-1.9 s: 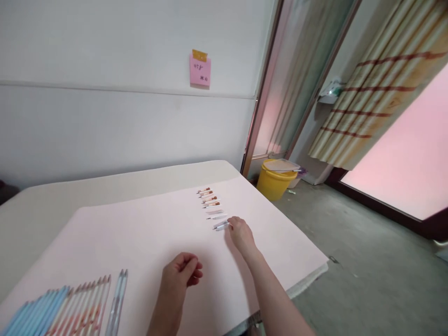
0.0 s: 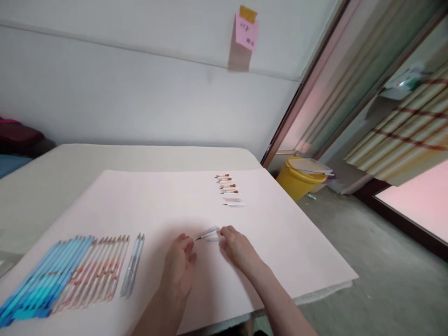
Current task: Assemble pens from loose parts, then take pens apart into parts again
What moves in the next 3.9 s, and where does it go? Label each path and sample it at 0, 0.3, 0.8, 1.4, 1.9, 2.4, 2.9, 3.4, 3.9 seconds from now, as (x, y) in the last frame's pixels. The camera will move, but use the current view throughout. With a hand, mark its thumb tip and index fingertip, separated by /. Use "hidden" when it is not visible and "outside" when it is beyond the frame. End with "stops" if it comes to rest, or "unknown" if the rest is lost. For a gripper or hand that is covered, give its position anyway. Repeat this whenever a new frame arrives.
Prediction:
grey pen grip with tip: hidden hidden (192, 243) (178, 235) (177, 234) (177, 231) (183, 232) (192, 235) (170, 230)
white ink refill: (206, 235) (206, 235) (210, 234) (209, 242) (201, 239) (201, 240) (200, 240) (201, 241) (184, 232)
left hand: (192, 239)/(188, 235) (200, 250)/(197, 244) (192, 240)/(192, 237) (178, 233)/(179, 230) (174, 232)/(174, 229) (176, 228)/(174, 226) (185, 228)/(182, 227) (194, 233)/(195, 235) (176, 230)/(172, 231)
right hand: (226, 242)/(220, 237) (222, 242)/(219, 241) (219, 232)/(216, 233) (224, 241)/(220, 244) (219, 243)/(217, 248) (219, 243)/(217, 249) (215, 244)/(213, 251) (211, 244)/(211, 252) (218, 230)/(214, 230)

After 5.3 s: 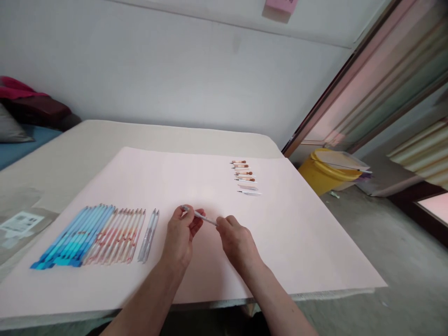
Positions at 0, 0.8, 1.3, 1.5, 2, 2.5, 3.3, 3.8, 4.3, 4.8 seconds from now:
translucent white pen barrel: (211, 222) (205, 220) (204, 222) (205, 222) (204, 221) (205, 221) (204, 223) (208, 234) (197, 232) (182, 234)
grey pen grip with tip: (190, 211) (186, 205) (190, 204) (189, 202) (190, 202) (190, 202) (192, 201) (194, 203) (194, 202) (181, 205)
left hand: (195, 207)/(193, 209) (194, 203)/(193, 204) (194, 204)/(191, 195) (195, 203)/(192, 197) (195, 203)/(188, 193) (195, 204)/(185, 192) (195, 204)/(185, 188) (195, 205)/(192, 184) (173, 201)/(163, 192) (184, 207)/(184, 206)
right hand: (223, 228)/(218, 229) (216, 228)/(212, 230) (212, 231)/(209, 236) (212, 231)/(209, 236) (212, 231)/(210, 236) (212, 231)/(210, 236) (210, 233)/(209, 237) (213, 236)/(208, 245) (200, 231)/(197, 236) (181, 237)/(181, 242)

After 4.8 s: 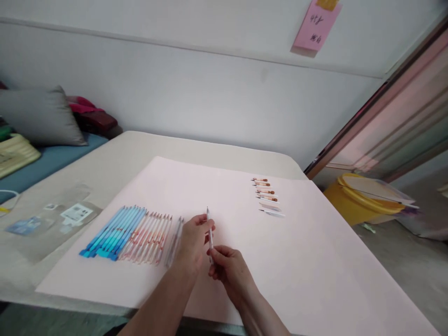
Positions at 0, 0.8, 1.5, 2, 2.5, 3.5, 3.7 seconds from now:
translucent white pen barrel: (211, 245) (189, 247) (175, 247) stops
grey pen grip with tip: (208, 216) (190, 227) (181, 225) stops
left hand: (214, 219)/(212, 218) (258, 276)/(270, 274) (251, 273)/(258, 275) (246, 267)/(256, 271) (247, 253)/(261, 246) (249, 245)/(257, 242) (250, 247)/(258, 243)
right hand: (210, 248)/(208, 253) (190, 257)/(187, 255) (177, 256)/(174, 251) (190, 249)/(188, 241) (231, 238)/(227, 237) (276, 219)/(273, 215) (277, 219)/(273, 216)

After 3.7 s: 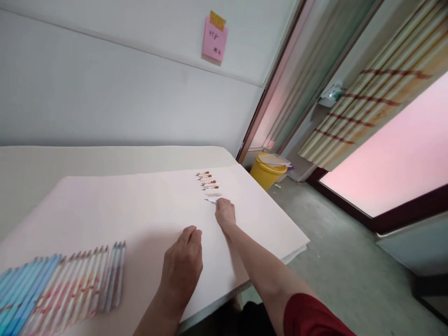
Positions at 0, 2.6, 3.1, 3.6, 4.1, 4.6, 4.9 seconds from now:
white ink refill: (212, 202) (214, 226) (214, 226) (215, 227) (193, 236) (181, 236) (180, 231)
left hand: (195, 239)/(201, 233) (226, 271)/(224, 277) (227, 284)/(225, 289) (224, 273)/(222, 278) (201, 236)/(200, 235) (185, 229)/(184, 228) (184, 226)/(184, 224)

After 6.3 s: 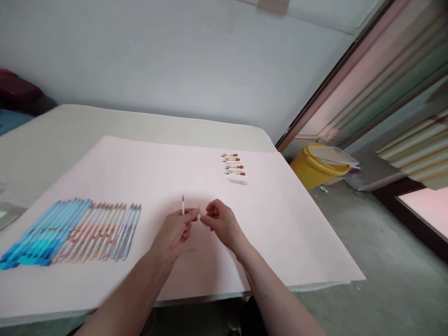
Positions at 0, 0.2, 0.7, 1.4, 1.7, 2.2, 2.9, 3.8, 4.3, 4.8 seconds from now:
white ink refill: (183, 209) (182, 209) (164, 203) (178, 206) (178, 206) (181, 208) (179, 216) (200, 214) (202, 211) (204, 215)
grey pen grip with tip: (199, 213) (195, 215) (179, 206) (193, 214) (193, 213) (196, 216) (188, 207) (180, 203) (180, 200) (189, 206)
tiny metal pen spring: (191, 250) (191, 250) (195, 237) (200, 221) (198, 220) (200, 224) hidden hidden hidden hidden
left hand: (200, 210)/(197, 212) (200, 210)/(197, 213) (178, 200)/(176, 203) (191, 204)/(191, 209) (191, 205)/(190, 210) (193, 207)/(193, 215) (182, 204)/(186, 206) (175, 200)/(177, 200) (177, 197)/(178, 199) (188, 204)/(189, 208)
right hand: (202, 217)/(206, 214) (199, 219)/(201, 221) (195, 245)/(192, 249) (203, 223)/(204, 227) (201, 223)/(201, 228) (203, 225)/(205, 221) (186, 231)/(193, 231) (214, 224)/(214, 232) (215, 222)/(214, 228) (206, 220)/(206, 226)

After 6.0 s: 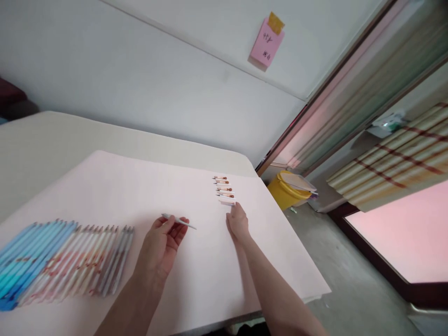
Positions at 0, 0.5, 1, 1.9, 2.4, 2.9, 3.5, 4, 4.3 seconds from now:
grey pen grip with tip: (171, 217) (175, 220) (175, 215) (184, 216) (179, 219) stops
translucent white pen barrel: (228, 203) (216, 211) (211, 227) (204, 234) (198, 236) stops
left hand: (176, 218)/(171, 218) (178, 219)/(174, 219) (179, 214)/(174, 214) (192, 220)/(191, 219) (186, 218)/(183, 213) (182, 216)/(180, 210) (185, 215)/(181, 211) (186, 217)/(176, 204) (186, 215)/(176, 207)
right hand: (232, 215)/(235, 204) (222, 215)/(219, 215) (217, 230)/(211, 228) (211, 239)/(208, 246) (207, 241)/(205, 250) stops

